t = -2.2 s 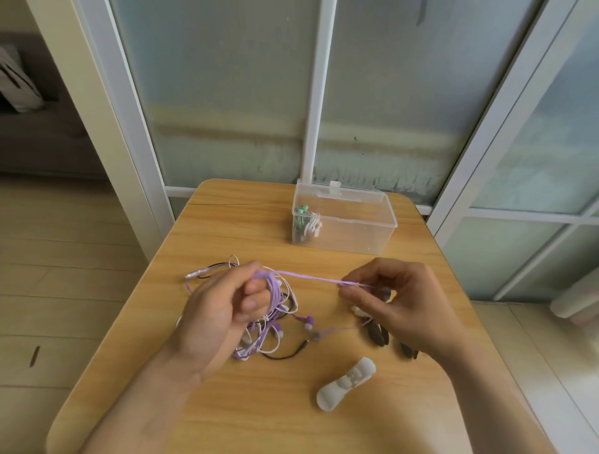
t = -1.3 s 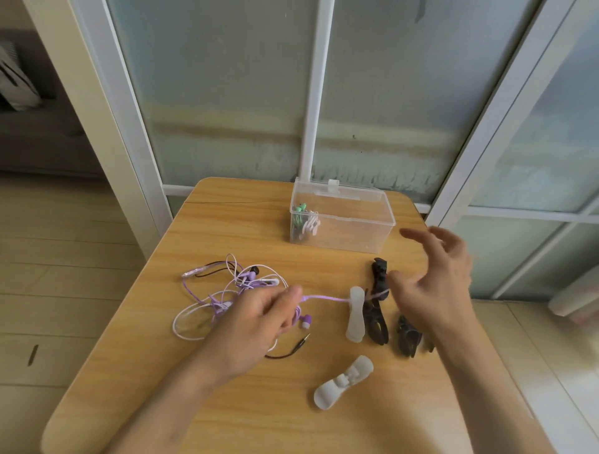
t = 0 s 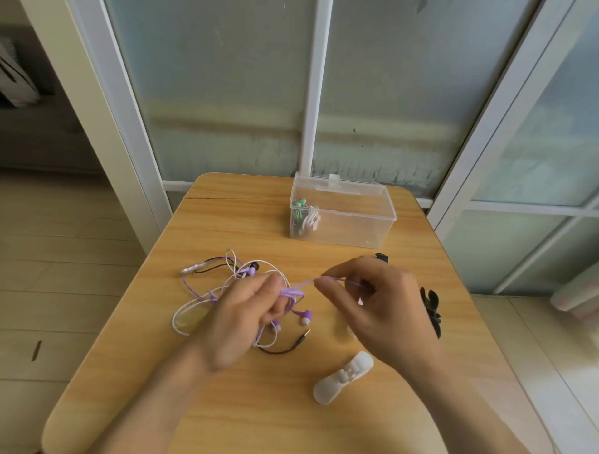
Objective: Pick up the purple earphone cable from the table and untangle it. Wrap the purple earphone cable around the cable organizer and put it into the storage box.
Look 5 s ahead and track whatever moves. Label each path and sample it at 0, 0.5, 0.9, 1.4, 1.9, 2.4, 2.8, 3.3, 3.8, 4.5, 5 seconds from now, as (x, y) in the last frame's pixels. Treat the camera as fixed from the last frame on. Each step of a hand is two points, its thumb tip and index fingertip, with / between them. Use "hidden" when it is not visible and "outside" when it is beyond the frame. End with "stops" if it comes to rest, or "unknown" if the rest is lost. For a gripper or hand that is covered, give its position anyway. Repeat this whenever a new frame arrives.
purple earphone cable: (291, 294) (240, 251) (281, 272) (283, 299) (298, 297) (299, 298) (387, 264) (376, 259) (323, 284) (311, 289) (303, 294)
white cable organizer clip: (355, 305) (355, 305) (355, 305) (355, 305) (355, 305) (355, 305) (355, 305) (361, 291) (298, 300) (297, 287) (289, 302)
left hand: (281, 276)/(276, 309) (217, 244)/(248, 232) (288, 274)/(285, 290) (284, 269)/(264, 307) (293, 269)/(307, 306) (300, 284)/(296, 291) (365, 305)/(344, 284) (336, 297)/(344, 276) (313, 310)/(320, 302) (301, 278)/(298, 298) (296, 296)/(298, 303)
right hand: (318, 279)/(323, 284) (289, 302)/(276, 299) (296, 302)/(277, 301) (295, 287)/(283, 280) (312, 290)/(307, 292) (316, 292)/(305, 290) (395, 262)/(389, 259) (384, 254)/(376, 264) (324, 277)/(316, 287) (311, 290)/(299, 293) (308, 290)/(301, 295)

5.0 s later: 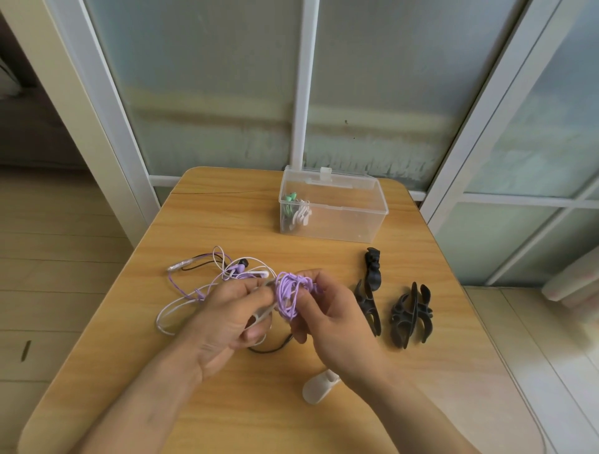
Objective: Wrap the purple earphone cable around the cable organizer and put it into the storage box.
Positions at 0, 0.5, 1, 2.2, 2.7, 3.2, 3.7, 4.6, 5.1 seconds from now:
purple earphone cable: (291, 292) (297, 308) (293, 328) (282, 301) (298, 284) (295, 286) (296, 288) (289, 285) (276, 291)
white cable organizer clip: (263, 307) (269, 296) (281, 308) (271, 290) (281, 285) (275, 293) (292, 279) (279, 279) (267, 285)
left hand: (283, 294)/(287, 301) (294, 302)/(279, 303) (283, 321)/(277, 302) (282, 287)/(291, 274) (299, 288)/(290, 275) (282, 289)/(304, 268) (283, 292)/(287, 261) (271, 286)/(284, 259) (267, 282)/(278, 274)
right hand: (296, 287)/(289, 293) (297, 300)/(290, 304) (288, 319)/(299, 327) (288, 287)/(282, 318) (299, 283)/(291, 295) (295, 292)/(309, 272) (299, 294)/(311, 289) (298, 303)/(304, 293) (290, 301)/(294, 293)

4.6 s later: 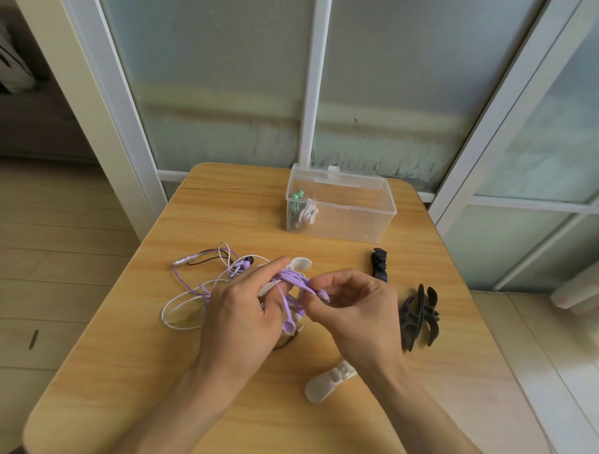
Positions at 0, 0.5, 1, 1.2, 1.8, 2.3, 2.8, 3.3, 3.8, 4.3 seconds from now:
purple earphone cable: (295, 283) (281, 288) (287, 284) (283, 289) (277, 348) (292, 275) (291, 275) (288, 270) (303, 227) (328, 205)
white cable organizer clip: (285, 276) (272, 282) (284, 284) (281, 282) (267, 317) (288, 277) (290, 278) (293, 273) (315, 231) (329, 202)
left hand: (276, 284)/(290, 256) (272, 279)/(284, 272) (278, 271)/(286, 282) (272, 270)/(278, 290) (285, 313)/(272, 332) (280, 264)/(287, 277) (284, 263)/(294, 270) (277, 276)/(295, 275) (285, 267)/(277, 243) (236, 257)/(240, 264)
right hand: (303, 301)/(310, 291) (295, 299)/(299, 291) (313, 280)/(302, 272) (303, 282)/(290, 272) (272, 319)/(265, 307) (303, 275)/(309, 265) (301, 277)/(304, 266) (315, 273)/(314, 268) (315, 234)/(321, 229) (329, 205)/(345, 204)

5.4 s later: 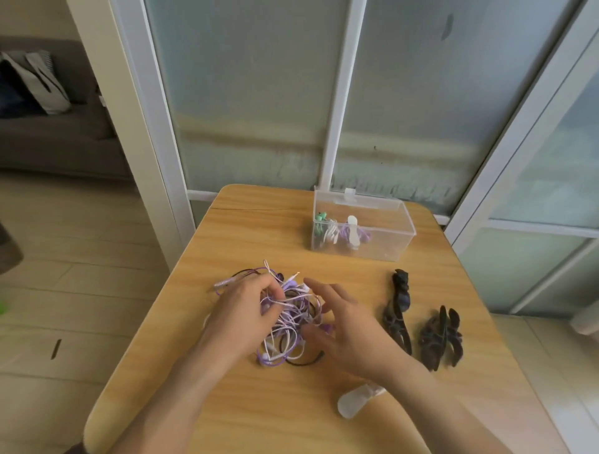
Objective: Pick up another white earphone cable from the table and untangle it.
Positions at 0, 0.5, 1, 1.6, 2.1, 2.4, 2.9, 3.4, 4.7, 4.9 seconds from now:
tangle of white, purple and black earphones: (284, 318) (300, 305) (312, 289) (332, 313) (306, 295) (304, 298) (316, 307) (320, 294) (333, 317) (319, 309)
left hand: (280, 301)/(279, 300) (265, 269)/(267, 267) (244, 261)/(250, 258) (350, 313)/(344, 320) (312, 291)/(309, 295) (319, 307)/(314, 318) (325, 320)/(325, 303) (304, 286)/(314, 273) (316, 293)/(315, 292) (298, 273)/(297, 275)
right hand: (303, 324)/(300, 283) (360, 272)/(353, 279) (412, 260)/(406, 262) (380, 263)/(370, 268) (444, 238)/(446, 248) (398, 265)/(406, 245) (334, 316)/(330, 322) (422, 250)/(411, 259) (347, 284)/(349, 287) (355, 279)/(361, 274)

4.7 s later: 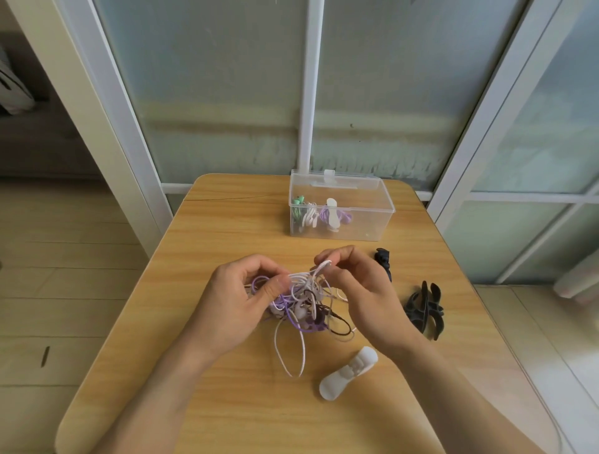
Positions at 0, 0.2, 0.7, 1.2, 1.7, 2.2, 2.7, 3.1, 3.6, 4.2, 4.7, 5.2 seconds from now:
tangle of white, purple and black earphones: (299, 301) (284, 295) (280, 298) (301, 273) (302, 272) (295, 299) (308, 318) (309, 301) (311, 301) (288, 303) (287, 304) (304, 303)
left hand: (289, 279)/(288, 278) (269, 260)/(267, 262) (269, 256)/(271, 263) (221, 240)/(223, 255) (332, 341)/(310, 320) (288, 244)/(268, 275) (274, 240)/(272, 262) (259, 231)/(252, 271) (245, 235)/(231, 250) (230, 226)/(224, 253) (224, 229)/(201, 256) (233, 222)/(230, 246)
right hand: (321, 267)/(323, 270) (330, 261)/(336, 255) (302, 287)/(304, 290) (361, 240)/(357, 248) (355, 243)/(350, 247) (319, 274)/(318, 230) (309, 271)/(323, 261) (329, 250)/(329, 251) (356, 243)/(365, 236) (382, 219)/(385, 241) (407, 211)/(420, 234) (441, 198)/(420, 235)

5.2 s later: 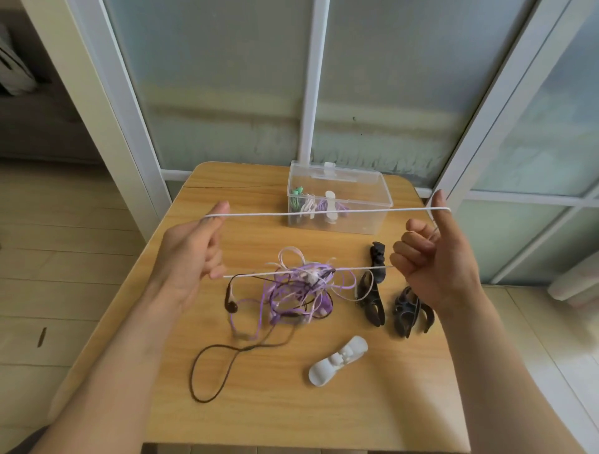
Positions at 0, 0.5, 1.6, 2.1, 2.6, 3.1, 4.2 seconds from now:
tangle of white, purple and black earphones: (298, 290) (299, 289) (302, 291) (301, 294) (292, 292) (296, 296) (307, 320)
left hand: (230, 208)/(226, 231) (222, 221)/(229, 232) (212, 247)/(198, 258) (296, 281)/(299, 264) (284, 255)/(285, 258) (289, 255)/(292, 260) (321, 312)/(317, 303)
right hand: (438, 191)/(415, 228) (377, 245)/(389, 210) (308, 274)/(310, 267) (298, 286)/(300, 272) (304, 283)/(290, 275) (295, 273)/(295, 270) (354, 274)/(335, 264)

